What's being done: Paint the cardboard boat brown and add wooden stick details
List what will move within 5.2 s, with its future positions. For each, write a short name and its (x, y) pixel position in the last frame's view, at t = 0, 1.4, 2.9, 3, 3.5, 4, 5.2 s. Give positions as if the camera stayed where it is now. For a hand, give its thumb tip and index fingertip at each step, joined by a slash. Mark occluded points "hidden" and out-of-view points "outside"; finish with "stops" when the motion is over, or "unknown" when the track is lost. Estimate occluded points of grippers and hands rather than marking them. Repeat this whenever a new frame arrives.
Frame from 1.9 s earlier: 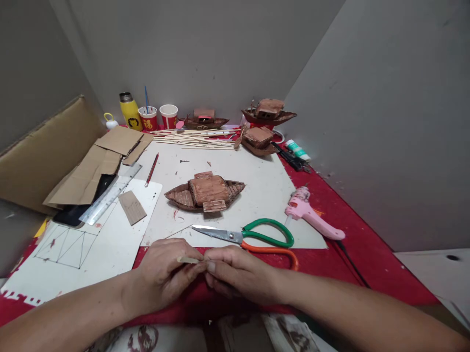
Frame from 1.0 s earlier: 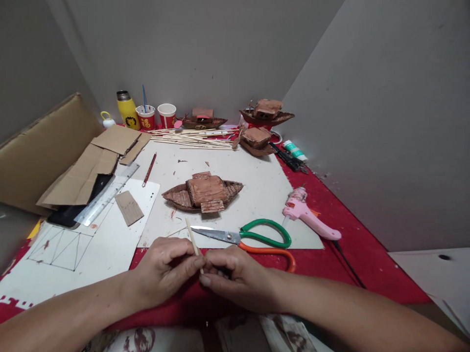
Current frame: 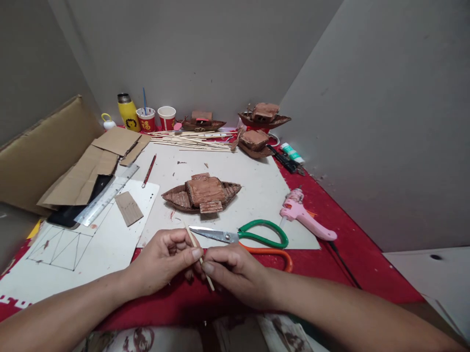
long wooden stick: (201, 258) (197, 253) (196, 247) (196, 247) (191, 248) (191, 248) (187, 242)
left hand: (207, 250)/(197, 261) (200, 255)/(201, 269) (199, 253)/(201, 268) (200, 254)/(201, 268) (199, 258)/(201, 272) (191, 246)/(192, 270) (185, 233)/(185, 243)
right hand: (202, 264)/(211, 285) (208, 278)/(210, 287) (198, 268)/(206, 288) (199, 271)/(205, 288) (201, 265)/(198, 288) (200, 273)/(188, 284) (201, 259)/(193, 272)

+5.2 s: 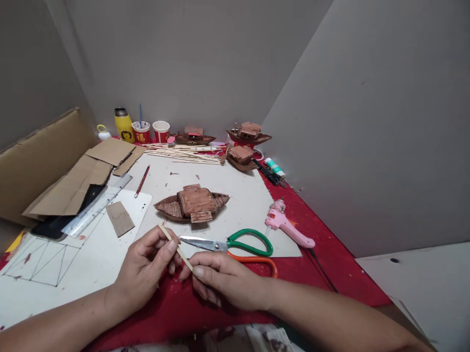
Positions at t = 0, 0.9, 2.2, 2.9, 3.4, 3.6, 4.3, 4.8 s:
long wooden stick: (178, 250) (179, 253) (182, 247) (178, 243) (199, 272) (196, 258) (198, 264) (198, 266)
left hand: (177, 241)/(176, 252) (181, 249)/(180, 263) (182, 242)/(189, 246) (166, 228)/(174, 230) (190, 272)/(183, 290) (190, 265)/(189, 280) (195, 271)/(196, 291) (196, 272)/(194, 291)
right hand: (191, 267)/(184, 282) (192, 268)/(193, 292) (193, 261)/(193, 278) (192, 266)/(201, 284) (192, 279)/(206, 288) (196, 261)/(199, 276) (199, 262)/(206, 282) (203, 261)/(206, 287)

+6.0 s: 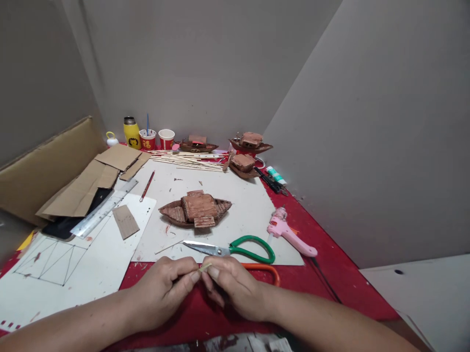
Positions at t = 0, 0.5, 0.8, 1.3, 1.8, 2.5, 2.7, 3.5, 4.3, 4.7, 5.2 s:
brown cardboard boat: (195, 210) (195, 210) (195, 210) (196, 214) (194, 194) stops
long wooden stick: (201, 269) (200, 269) (179, 229) (145, 230) (156, 195) (198, 228) (202, 236) (198, 254) (198, 261) (200, 264) (212, 227)
left hand: (199, 274)/(198, 296) (198, 275)/(190, 294) (182, 231)/(182, 249) (151, 209)/(154, 214) (162, 192)/(162, 195) (202, 227)/(201, 242) (210, 239)/(213, 249) (211, 247)/(205, 254) (210, 242)/(207, 256) (214, 249)/(207, 260) (205, 237)/(200, 236)
right hand: (208, 264)/(211, 292) (205, 268)/(215, 288) (220, 230)/(220, 245) (239, 201)/(238, 197) (226, 190)/(227, 184) (210, 229)/(203, 229) (211, 227)/(211, 237) (215, 232)/(211, 239) (216, 237)/(209, 244) (216, 236)/(211, 243) (233, 215)/(229, 221)

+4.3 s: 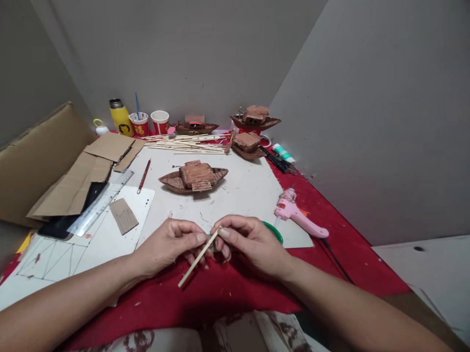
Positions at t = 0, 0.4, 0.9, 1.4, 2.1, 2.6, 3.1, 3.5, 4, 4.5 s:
long wooden stick: (200, 256) (202, 259) (214, 218) (154, 181) (170, 169) (173, 168) (168, 227) (166, 223) (180, 232) (167, 216)
short thin wooden stick: (171, 238) (171, 238) (171, 238) (171, 238) (171, 238) (171, 238) (178, 234) (176, 228) (204, 238) (209, 213)
left hand: (212, 236)/(210, 250) (217, 244)/(210, 253) (206, 232)/(201, 229) (157, 177)/(155, 178) (174, 164)/(176, 167) (176, 170)/(179, 166) (177, 233)/(171, 232) (173, 233)/(170, 237) (218, 235)/(210, 238) (201, 201)/(195, 204)
right hand: (218, 230)/(212, 237) (219, 229)/(213, 236) (237, 204)/(232, 210) (224, 220)/(209, 220) (220, 219)/(208, 225) (217, 223)/(208, 228) (215, 230)/(206, 236) (216, 231)/(208, 236) (219, 221)/(218, 229) (224, 211)/(225, 227)

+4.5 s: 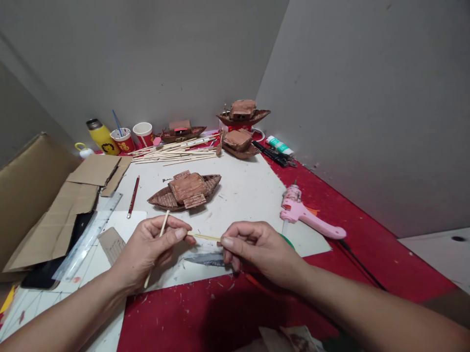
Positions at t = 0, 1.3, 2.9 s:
pink hot glue gun: (305, 214) (305, 214) (294, 205)
long wooden stick: (157, 248) (165, 291) (174, 280)
short thin wooden stick: (205, 237) (200, 259) (145, 192)
left hand: (191, 230)/(187, 231) (209, 252)/(200, 259) (144, 185)/(144, 193)
right hand: (219, 240)/(225, 254) (213, 253)/(225, 269) (296, 215)/(296, 204)

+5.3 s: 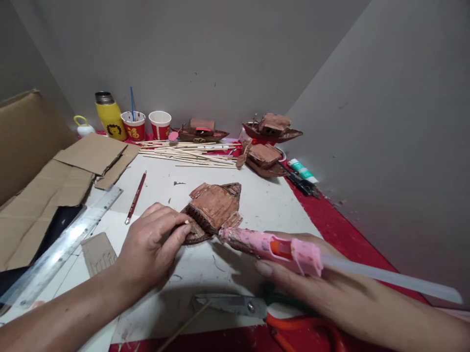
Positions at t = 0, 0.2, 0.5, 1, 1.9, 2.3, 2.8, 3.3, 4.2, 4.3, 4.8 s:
pink hot glue gun: (272, 248) (274, 249) (270, 253) (265, 259) (251, 255) (249, 257) hidden hidden (310, 240) (307, 241) (310, 235)
short thin wooden stick: (187, 224) (193, 222) (201, 224) (200, 230) (207, 255) (208, 257) (202, 252) (204, 232) (210, 232) (209, 233) (205, 233)
left hand: (188, 226)/(193, 230) (193, 225)/(197, 230) (201, 226)/(201, 235) (200, 233)/(204, 239) (203, 290)/(215, 281) (202, 303)/(219, 289) (200, 249)/(201, 266) (205, 236)/(208, 243) (210, 238)/(207, 248) (210, 237)/(209, 244) (207, 243)/(208, 240)

